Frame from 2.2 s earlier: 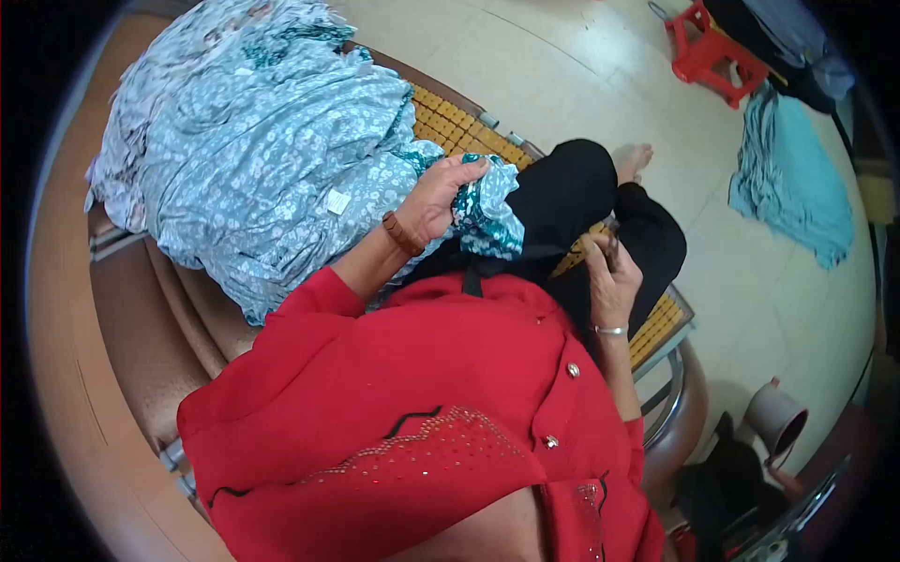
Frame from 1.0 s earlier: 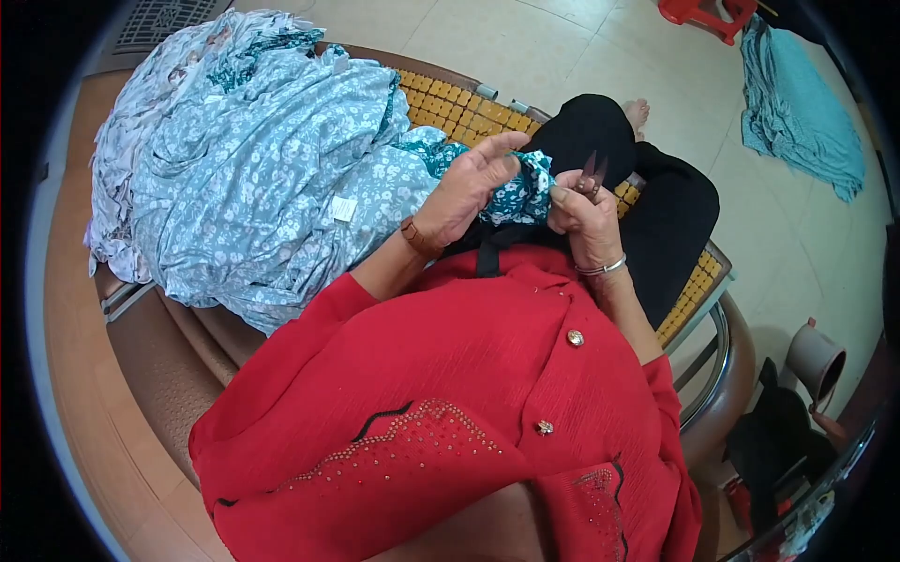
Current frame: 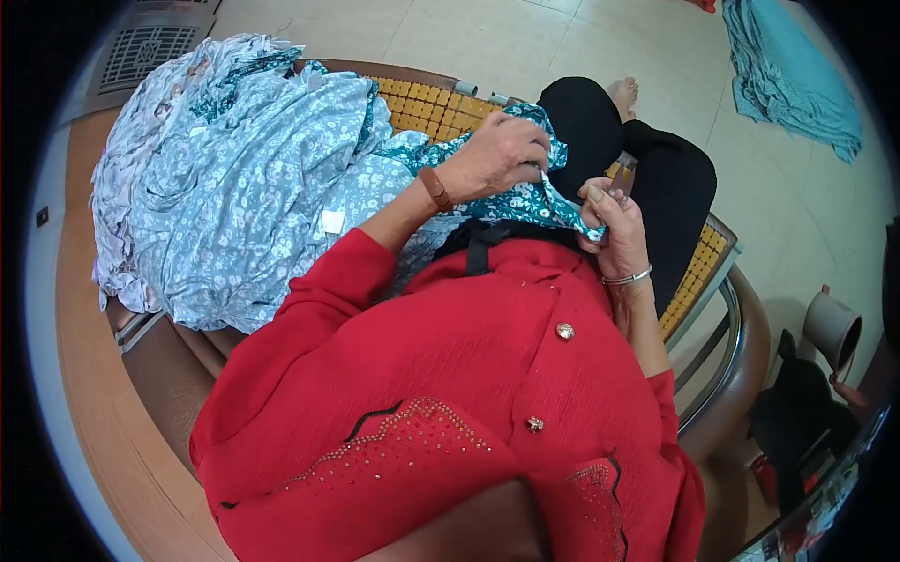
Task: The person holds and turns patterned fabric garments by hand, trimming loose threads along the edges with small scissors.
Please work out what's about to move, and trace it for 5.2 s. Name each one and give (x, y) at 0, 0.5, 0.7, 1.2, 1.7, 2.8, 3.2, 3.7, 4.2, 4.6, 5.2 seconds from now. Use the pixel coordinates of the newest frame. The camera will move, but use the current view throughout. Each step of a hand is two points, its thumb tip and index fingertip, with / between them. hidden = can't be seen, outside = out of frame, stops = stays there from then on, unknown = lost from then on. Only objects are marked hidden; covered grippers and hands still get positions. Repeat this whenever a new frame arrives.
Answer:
teal floral garment: (377, 190) (354, 180) (341, 176) (322, 186) (323, 208) (329, 205) (310, 203) (322, 203) (371, 213) (364, 189) (370, 197)
small thread scissors: (622, 176) (608, 166) (630, 171) (640, 184) (594, 182) (625, 190) (621, 195) (547, 150) (617, 176) (649, 193) (634, 187)
left hand: (539, 155)/(539, 148) (558, 142)/(536, 162) (504, 99)/(491, 141) (465, 117)/(457, 142) (544, 208)/(539, 210) (249, 58)/(266, 55) (384, 127)/(400, 129) (409, 134)/(437, 125) (518, 242)/(518, 243) (586, 144)/(564, 185) (568, 166)/(553, 193)
right hand: (590, 190)/(581, 192) (570, 177)/(571, 174) (597, 177)/(595, 173) (616, 176)/(613, 175) (555, 194)/(551, 184) (603, 184)/(603, 190) (597, 196)/(598, 198) (516, 171)/(506, 164) (591, 183)/(584, 178) (613, 199)/(606, 197) (598, 190)/(591, 191)

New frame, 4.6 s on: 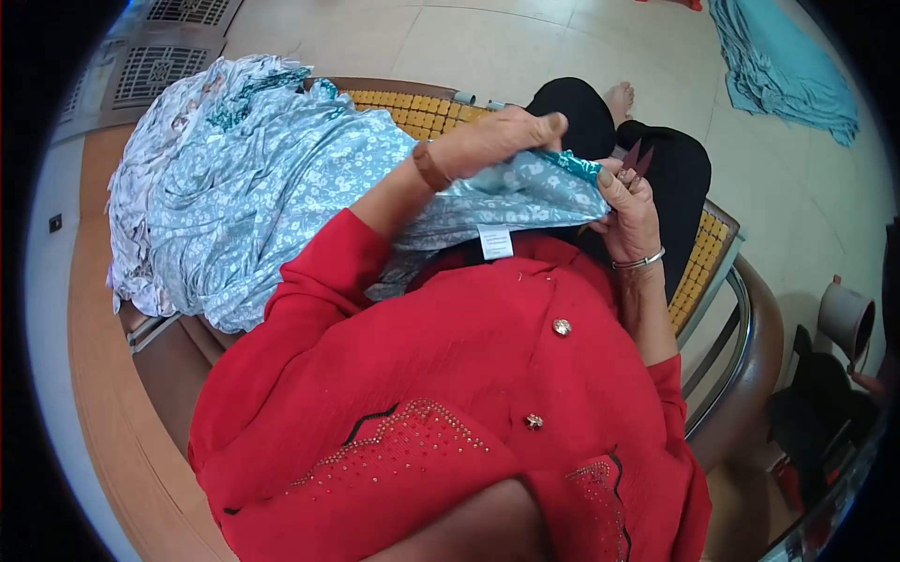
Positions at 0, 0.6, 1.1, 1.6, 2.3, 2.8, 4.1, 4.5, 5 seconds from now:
teal floral garment: (366, 176) (371, 183) (375, 187) (385, 190) (397, 192) (396, 195) (396, 197) (372, 203) (369, 196)
small thread scissors: (633, 164) (617, 161) (593, 169) (600, 177) (597, 191) (574, 192) (575, 187) (609, 210) (585, 247)
left hand: (564, 121)/(550, 164) (550, 143)/(541, 173) (495, 112)/(512, 116) (542, 188)/(551, 174) (544, 189)/(545, 184) (541, 189)/(544, 190) (556, 199)/(558, 189) (551, 212)/(554, 199) (502, 238)/(508, 228)
right hand: (598, 173)/(593, 174) (584, 167)/(578, 170) (570, 185)/(564, 185) (571, 189)/(566, 185) (585, 191)/(588, 171) (572, 202)/(572, 184) (579, 201)/(581, 180) (570, 219)/(572, 206) (555, 269)/(556, 256)

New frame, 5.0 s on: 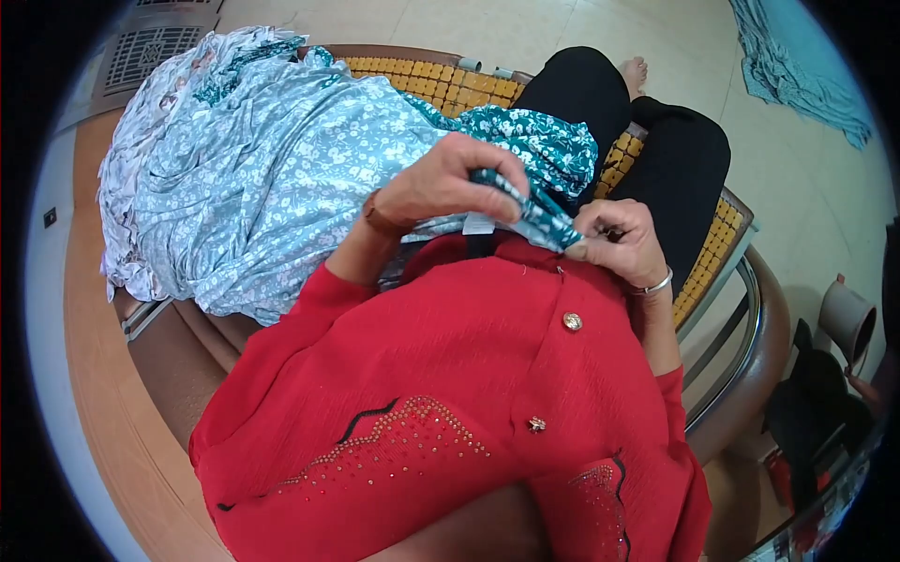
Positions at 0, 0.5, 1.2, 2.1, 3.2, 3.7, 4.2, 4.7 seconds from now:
teal floral garment: (366, 169) (385, 156) (562, 167) (333, 118) (359, 147) (389, 135) (370, 149) (390, 174)
small thread scissors: (605, 232) (604, 225) (653, 198) (529, 82) (522, 85) (610, 80) (565, 133) (555, 160)
left hand: (515, 218)/(522, 207) (530, 184)/(528, 175) (613, 111)/(615, 105) (325, 54)/(340, 44) (318, 54)/(325, 48) (390, 84)/(370, 122) (369, 122)/(363, 147) (453, 95)/(437, 93)
right hand: (571, 254)/(573, 240) (574, 242)/(584, 235) (645, 211)/(636, 212) (491, 107)/(496, 81) (496, 117)/(499, 111) (569, 90)/(571, 87) (531, 155)/(527, 155) (536, 199)/(526, 203)

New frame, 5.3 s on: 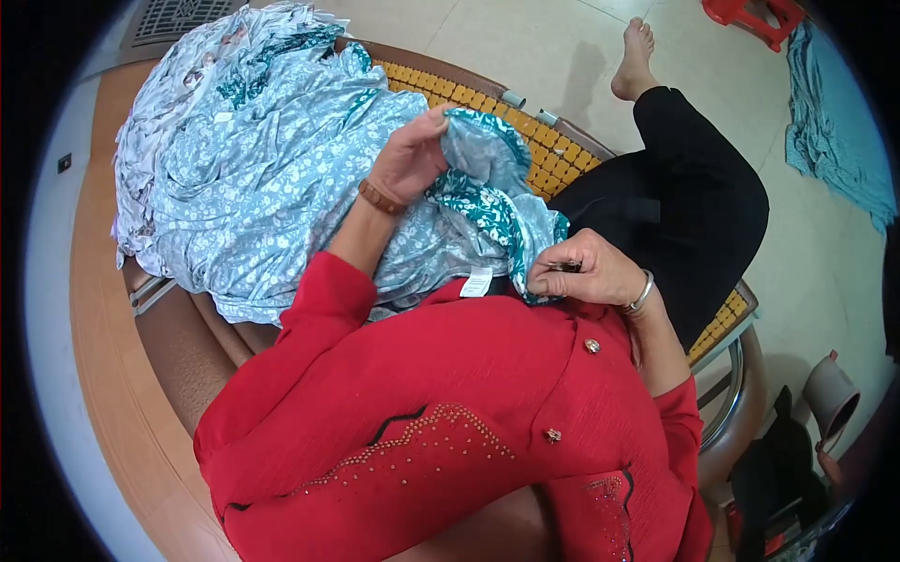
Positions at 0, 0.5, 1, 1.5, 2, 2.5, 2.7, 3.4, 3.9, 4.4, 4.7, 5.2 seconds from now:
teal floral garment: (415, 225) (373, 186) (376, 189) (372, 191) (394, 193) (392, 197) (394, 197) (394, 198) (430, 239) (391, 198) stops
small thread scissors: (564, 266) (592, 213) (587, 202) (602, 194) (624, 183) (554, 199) (555, 201) (583, 205) (589, 210) (602, 190) (609, 186) (615, 178)
left hand: (447, 127)/(465, 111) (458, 159)/(479, 141) (490, 187)/(507, 168) (504, 203)/(511, 182) (533, 219)/(542, 204) (527, 212)/(537, 195) (527, 220)/(537, 201) (544, 217)/(557, 199) (510, 123)/(507, 120) (531, 197)/(528, 192) (527, 186)/(529, 192) (546, 198)/(551, 191)
right hand: (536, 291)/(531, 287) (547, 226)/(548, 207) (548, 223)/(548, 201) (559, 216)/(561, 200) (580, 197)/(579, 182) (559, 218)/(553, 194) (563, 221)/(556, 199) (555, 225)/(564, 205) (559, 224)/(568, 206) (568, 211)/(577, 195) (581, 202)/(584, 192) (590, 196)/(589, 188)

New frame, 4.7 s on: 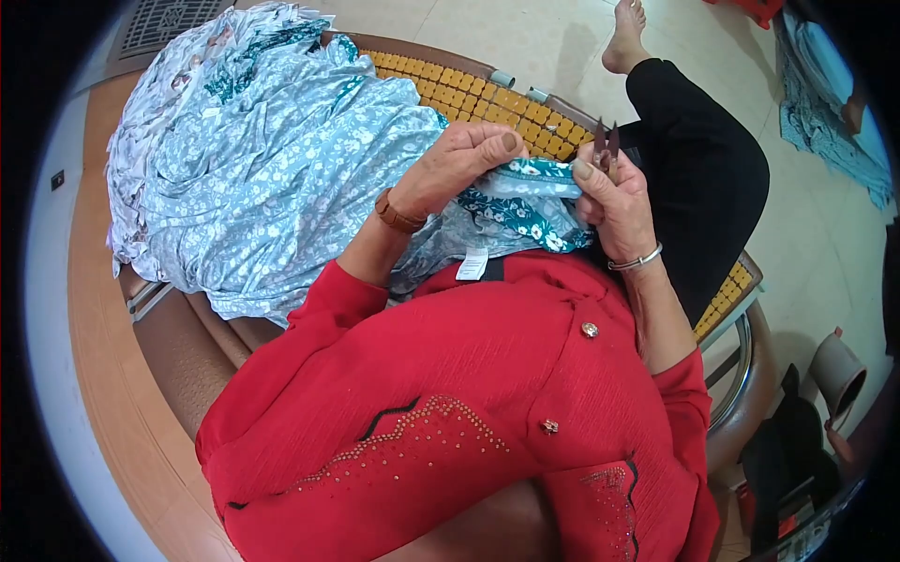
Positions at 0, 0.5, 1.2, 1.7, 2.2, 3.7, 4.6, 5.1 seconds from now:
teal floral garment: (380, 176) (381, 176) (381, 174) (382, 175) (383, 174) (426, 221) (418, 226) (413, 219)
small thread scissors: (606, 150) (611, 142) (609, 143) (593, 163) (601, 153) (572, 163) (579, 161) (585, 155)
left hand: (520, 153)/(523, 161) (541, 165)/(546, 160) (543, 154)/(540, 165) (538, 145)/(540, 157) (538, 164)/(538, 175) (508, 134)/(508, 157) (479, 97)/(488, 139) (468, 107)/(473, 136)
right hand: (578, 167)/(580, 158) (586, 161)/(585, 154) (589, 158)/(584, 160) (562, 180)/(566, 162) (574, 178)/(571, 168) (549, 191)/(542, 175) (554, 193)/(550, 173) (561, 186)/(556, 170)

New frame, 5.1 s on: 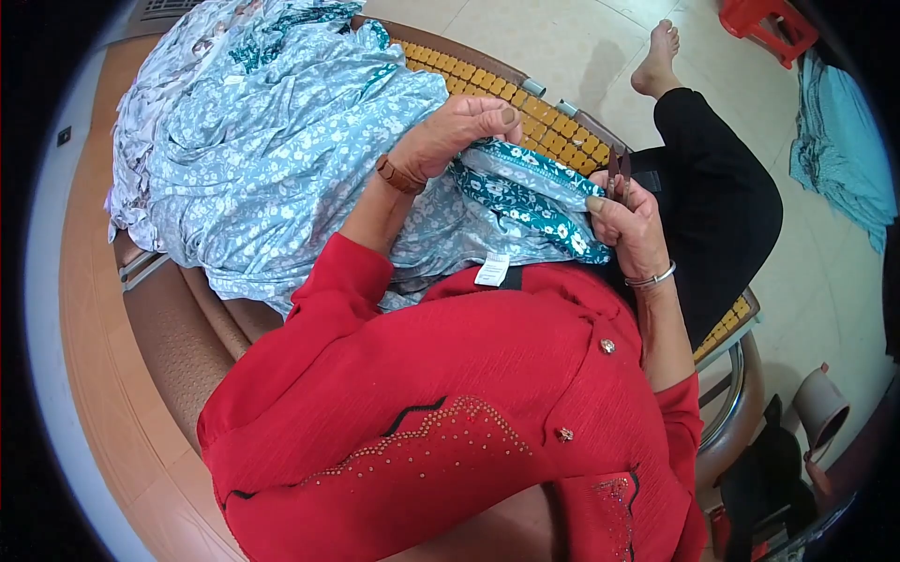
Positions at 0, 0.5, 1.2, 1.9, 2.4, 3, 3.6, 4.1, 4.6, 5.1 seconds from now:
teal floral garment: (443, 218) (436, 219) (432, 214) (450, 237) (454, 225) (444, 225) (441, 225) (441, 225) (441, 225) (452, 212)
small thread scissors: (619, 177) (623, 174) (629, 170) (616, 182) (620, 178) (636, 170) hidden hidden (643, 169) (645, 171)
left hand: (518, 114)/(515, 143) (506, 104)/(509, 133) (500, 134)/(500, 147) (553, 190)/(555, 194) (548, 154)/(540, 179) (527, 140)/(521, 166) (520, 145)/(513, 166) unknown

